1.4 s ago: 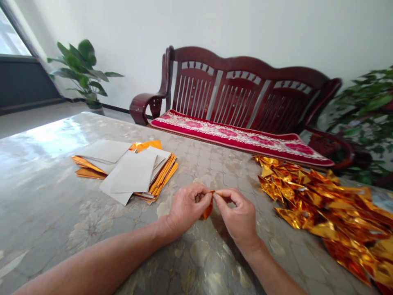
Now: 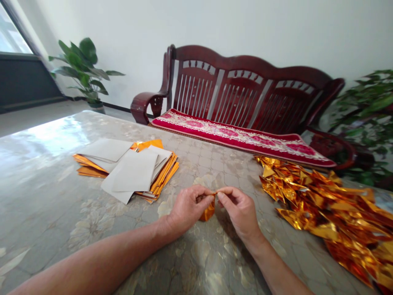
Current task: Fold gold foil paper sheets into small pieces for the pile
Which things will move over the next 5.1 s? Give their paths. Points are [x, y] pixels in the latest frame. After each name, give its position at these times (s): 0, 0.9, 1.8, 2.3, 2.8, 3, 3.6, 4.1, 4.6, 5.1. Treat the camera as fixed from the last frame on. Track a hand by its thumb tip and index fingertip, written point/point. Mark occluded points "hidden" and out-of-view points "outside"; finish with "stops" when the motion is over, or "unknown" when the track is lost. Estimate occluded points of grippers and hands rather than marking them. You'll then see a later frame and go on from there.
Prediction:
folded gold foil paper: [209, 209] [209, 211] [209, 213] [210, 208] [219, 196] [220, 196] [220, 193] [219, 194] [219, 195] [213, 192]
left hand: [210, 197]/[214, 199] [209, 195]/[212, 201] [210, 193]/[213, 204] [209, 198]/[212, 194] [214, 198]/[213, 188] [212, 199]/[213, 188] [204, 189]/[215, 188] [207, 193]/[213, 190] [207, 193]/[209, 196] [202, 187]/[204, 182]
right hand: [219, 193]/[217, 195] [222, 188]/[216, 191] [213, 195]/[214, 194] [211, 194]/[210, 198] [228, 185]/[225, 189] [228, 185]/[227, 189] [227, 185]/[228, 189] [226, 186]/[228, 189] [225, 187]/[226, 190] [221, 191]/[224, 192]

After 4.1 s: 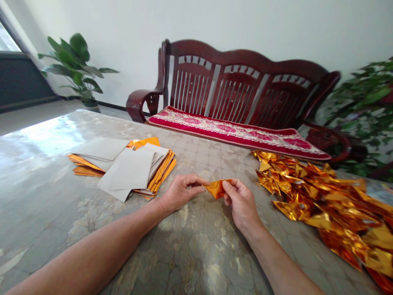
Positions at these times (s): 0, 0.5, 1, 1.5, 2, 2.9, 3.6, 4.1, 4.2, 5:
folded gold foil paper: [216, 188] [216, 190] [210, 187] stops
left hand: [205, 188]/[210, 185] [204, 189]/[206, 191] [200, 183]/[201, 177] [199, 182]/[201, 181] [196, 185]/[199, 186] [197, 184]/[202, 187] [201, 186]/[206, 190] stops
right hand: [223, 181]/[224, 184] [222, 182]/[223, 185] [218, 186]/[221, 187] [218, 187]/[218, 188] [221, 187]/[217, 187] [221, 189]/[219, 191] [220, 190]/[213, 190] [220, 193]/[212, 195] [220, 194]/[212, 196] [218, 194]/[210, 193]

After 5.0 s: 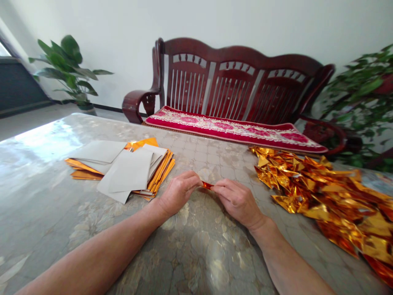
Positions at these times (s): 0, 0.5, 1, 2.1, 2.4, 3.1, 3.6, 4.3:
left hand: [200, 183]/[203, 189] [203, 188]/[206, 189] [203, 188]/[208, 188] [205, 190]/[209, 191] [206, 191]/[211, 191] [206, 191]/[210, 192] [207, 194]/[207, 196] [206, 190]/[209, 191]

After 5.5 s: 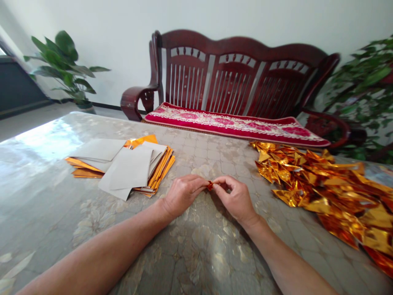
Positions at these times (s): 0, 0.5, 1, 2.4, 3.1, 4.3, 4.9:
left hand: [207, 187]/[210, 186] [206, 186]/[212, 184] [203, 183]/[209, 182] [205, 185]/[211, 182] [204, 186]/[202, 189] [205, 188]/[206, 192] [204, 189]/[205, 195]

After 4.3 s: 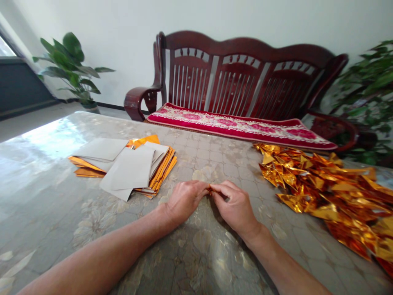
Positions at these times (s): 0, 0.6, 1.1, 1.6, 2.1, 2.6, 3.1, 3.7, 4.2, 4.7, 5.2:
folded gold foil paper: [210, 191] [210, 191] [210, 186] [208, 183] [206, 184] [204, 181] [204, 180] [208, 181] stops
left hand: [207, 191]/[208, 195] [206, 191]/[207, 198] [204, 187]/[207, 191] [203, 184]/[202, 188] [203, 184]/[202, 190] [202, 183]/[202, 190] [201, 183]/[202, 189] [201, 182]/[204, 185] [201, 180]/[205, 181] [200, 179]/[207, 178] [204, 176]/[205, 173]
right hand: [214, 190]/[207, 188] [215, 190]/[206, 189] [215, 186]/[209, 183] [214, 185]/[207, 182] [211, 186]/[204, 185] [207, 185]/[201, 184] [207, 184]/[201, 184] [218, 183]/[210, 178] [218, 183]/[210, 179] [218, 184]/[211, 183] [217, 183]/[210, 179]

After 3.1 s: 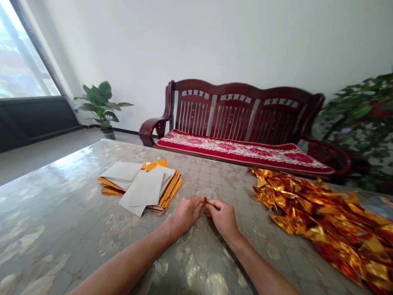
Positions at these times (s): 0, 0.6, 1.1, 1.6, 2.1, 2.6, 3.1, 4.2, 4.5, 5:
left hand: [202, 203]/[203, 209] [202, 202]/[205, 205] [202, 200]/[206, 201] [201, 199]/[207, 199] [204, 197]/[205, 194] [198, 196]/[204, 196] [201, 199]/[206, 200] [200, 195]/[204, 197] [200, 197]/[205, 199] [193, 201]/[206, 195]
right hand: [207, 204]/[202, 204] [216, 204]/[210, 199] [217, 203]/[210, 199] [216, 204]/[210, 204] [215, 204]/[210, 200] [211, 204]/[208, 200] [214, 202]/[210, 199] [221, 203]/[218, 191] [216, 204]/[211, 202] [218, 203]/[212, 203]

